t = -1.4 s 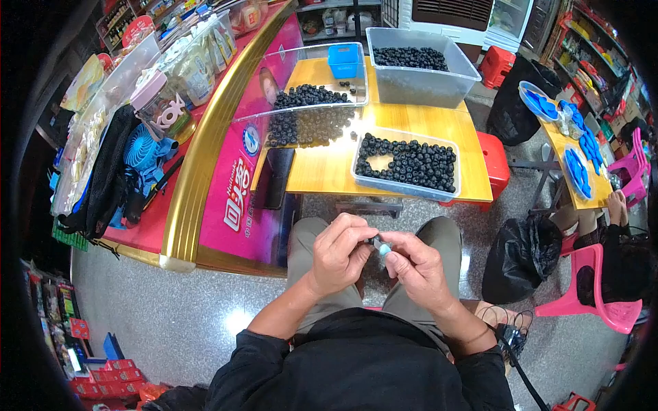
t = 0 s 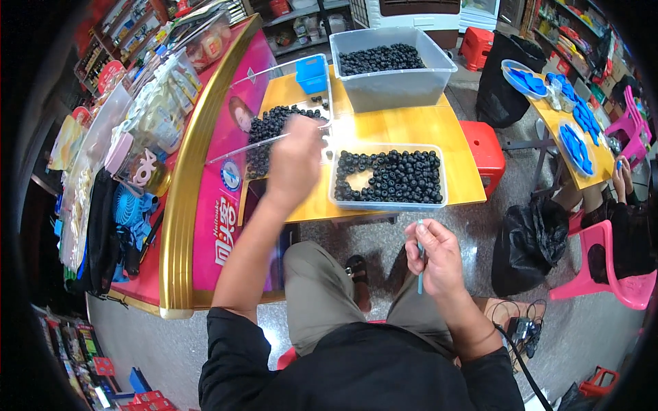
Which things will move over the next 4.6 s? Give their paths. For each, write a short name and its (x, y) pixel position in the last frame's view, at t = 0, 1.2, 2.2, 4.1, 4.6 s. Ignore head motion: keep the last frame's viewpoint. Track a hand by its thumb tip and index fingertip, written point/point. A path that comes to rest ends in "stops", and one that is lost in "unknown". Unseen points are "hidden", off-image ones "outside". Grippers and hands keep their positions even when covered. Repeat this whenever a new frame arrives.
light blue craft knife: (421, 257) (389, 284) (374, 269) (398, 273) (416, 254)
small black plastic cap: hidden (377, 260) (361, 263) (341, 237) hidden
left hand: (320, 142)/(324, 127) (380, 268)/(381, 256) (365, 269)/(364, 253) (342, 241)/(339, 232) (362, 171)/(362, 165)
right hand: (421, 225)/(411, 233) (388, 254)/(382, 259) (377, 272)/(374, 260) (382, 257)/(381, 260) (414, 228)/(407, 231)

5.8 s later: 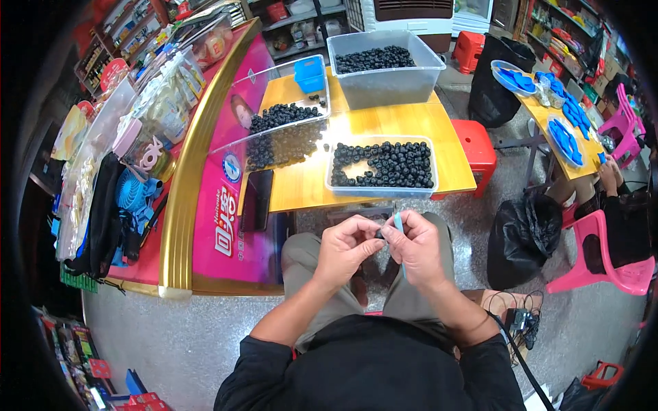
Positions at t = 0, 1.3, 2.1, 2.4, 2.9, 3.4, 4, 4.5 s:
light blue craft knife: (401, 240) (364, 253) (366, 254) (377, 242) (409, 238) (415, 230) (409, 231) (394, 251)
small black plastic cap: (380, 234) (354, 245) (354, 250) (358, 248) (267, 117) hidden hidden hidden
small black plastic cap: hidden hidden hidden hidden hidden hidden (392, 216) (362, 240)
left hand: (380, 240)/(379, 229) (360, 250)/(355, 238) (360, 253)/(354, 242) (366, 256)/(360, 245) (274, 127)/(273, 117) (365, 174)/(363, 169) (386, 223)/(382, 216) (370, 246)/(367, 221)
right hand: (388, 225)/(388, 227) (367, 258)/(364, 243) (370, 255)/(364, 243) (371, 247)/(370, 247) (401, 215)/(396, 218) (409, 209)/(404, 211) (397, 216)/(399, 214) (379, 239)/(381, 242)

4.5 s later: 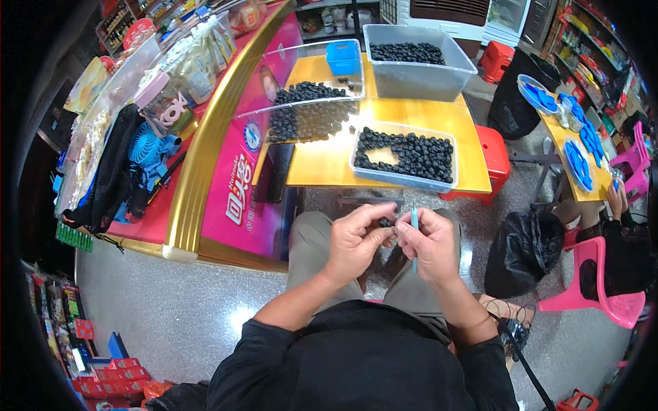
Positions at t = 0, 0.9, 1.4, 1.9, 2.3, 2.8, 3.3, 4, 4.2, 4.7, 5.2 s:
light blue craft knife: (415, 237) (402, 250) (417, 236) (399, 232) (397, 237) (404, 229) (426, 233) (438, 224) (438, 224) (408, 243) (413, 239)
small black plastic cap: (385, 222) (390, 229) (395, 232) (388, 223) (388, 227) (387, 231) (318, 108) hidden hidden hidden hidden
small black plastic cap: hidden hidden hidden hidden hidden hidden hidden hidden (402, 155) (403, 219) (390, 225)
left hand: (392, 230)/(392, 204) (394, 239)/(394, 220) (393, 237)/(394, 223) (387, 228)/(386, 215) (384, 230)/(385, 219) (389, 234)/(386, 225) (317, 114)/(317, 104) (383, 152)/(386, 149) (397, 161)/(398, 152) (402, 227)/(403, 213) (392, 226)/(393, 216)
right hand: (402, 223)/(403, 226) (401, 231)/(392, 231) (401, 228)/(401, 229) (402, 236)/(398, 222) (398, 242)/(396, 224) (398, 235)/(396, 229) (414, 214)/(412, 217) (434, 201)/(427, 204) (433, 200)/(427, 202) (413, 215)/(403, 218) (400, 222)/(398, 223)

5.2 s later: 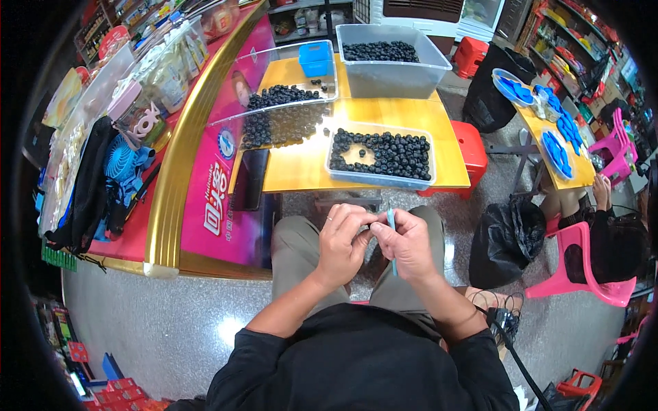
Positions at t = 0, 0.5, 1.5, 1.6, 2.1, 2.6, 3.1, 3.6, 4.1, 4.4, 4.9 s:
light blue craft knife: (393, 238) (387, 240) (390, 219) (391, 234) (371, 230) (368, 234) (384, 228) (403, 230) (410, 222) (412, 223) (385, 243)
small black plastic cap: (368, 226) (371, 225) (369, 223) (366, 221) (363, 219) (360, 224) (368, 229) (289, 115) hidden hidden hidden
small black plastic cap: (362, 153) (362, 153) (362, 153) (362, 153) (362, 153) (362, 153) (362, 153) (362, 153) (366, 174) (368, 190) (373, 224)
left hand: (370, 227)/(371, 217) (369, 231)/(369, 219) (367, 229)/(366, 219) (365, 228)/(364, 217) (359, 225)/(360, 212) (362, 228)/(358, 217) (371, 232)/(364, 223) (287, 123)/(286, 113) (361, 154)/(361, 150) (365, 158)/(368, 156) (374, 231)/(377, 215)
right hand: (378, 222)/(377, 223) (380, 221)/(375, 224) (375, 218)/(371, 222) (379, 215)/(371, 218) (372, 233)/(370, 221) (373, 237)/(367, 221) (375, 230)/(374, 225) (390, 212)/(388, 216) (402, 203)/(398, 206) (406, 200)/(402, 203) (384, 222)/(378, 227)

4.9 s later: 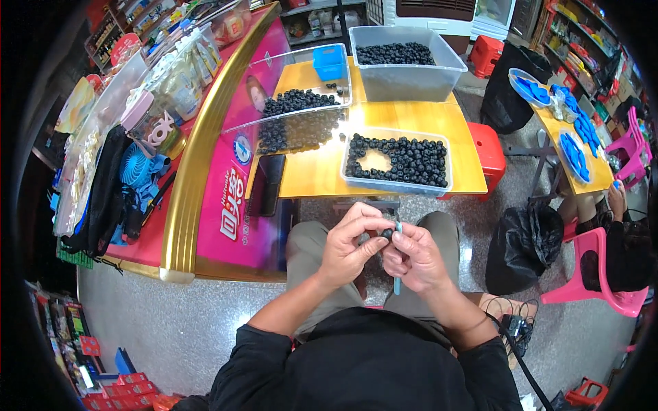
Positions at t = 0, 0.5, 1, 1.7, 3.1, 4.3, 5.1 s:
light blue craft knife: (398, 254) (399, 253) (398, 248) (403, 243) (379, 251) (395, 241) (390, 239)
small black plastic cap: (387, 234) (382, 238) (378, 237) (379, 239) (370, 240) (375, 246) (286, 101)
left hand: (387, 241)/(391, 225) (383, 247)/(386, 227) (382, 246)/(384, 225) (379, 244)/(379, 231) (366, 241)/(367, 228) (380, 249)/(380, 238) (289, 109)/(285, 93)
right hand: (397, 232)/(391, 238) (390, 243)/(389, 241) (386, 243)/(385, 240) (385, 244)/(388, 239) (383, 256)/(376, 236) (382, 246)/(383, 244) (378, 243)/(376, 241)

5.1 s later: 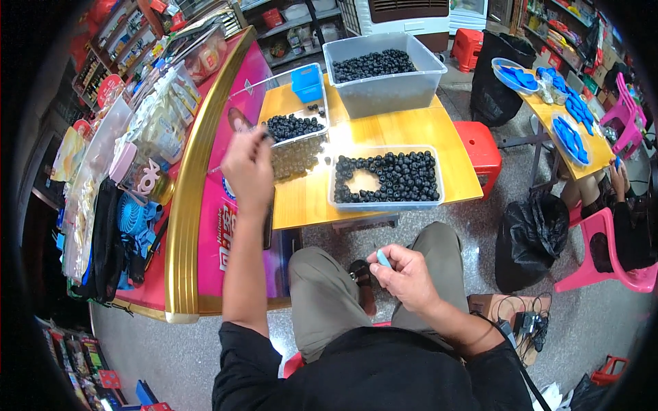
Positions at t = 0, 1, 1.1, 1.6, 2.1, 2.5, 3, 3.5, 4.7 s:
light blue craft knife: (385, 261) (411, 253) (410, 254) (397, 270) (398, 273) (397, 271) (399, 269) (374, 272) (391, 264)
small black plastic cap: hidden (382, 211) (382, 211) (375, 260) (375, 266) (374, 268) (373, 269) (364, 265) (373, 274)
left hand: (268, 143)/(261, 128) (371, 199)/(370, 192) (377, 213)/(375, 204) (377, 268)/(372, 249) (377, 274)/(377, 256) (376, 275)/(374, 262) (374, 271)/(369, 263) (364, 267)/(359, 260) (374, 273)/(371, 265)
right hand: (373, 267)/(371, 264) (395, 243)/(394, 241) (395, 242)/(395, 241) (385, 256)/(384, 254) (384, 265)/(385, 262) (384, 267)/(384, 263) (382, 267)/(383, 266) (376, 280)/(375, 261) (375, 270)/(382, 263)

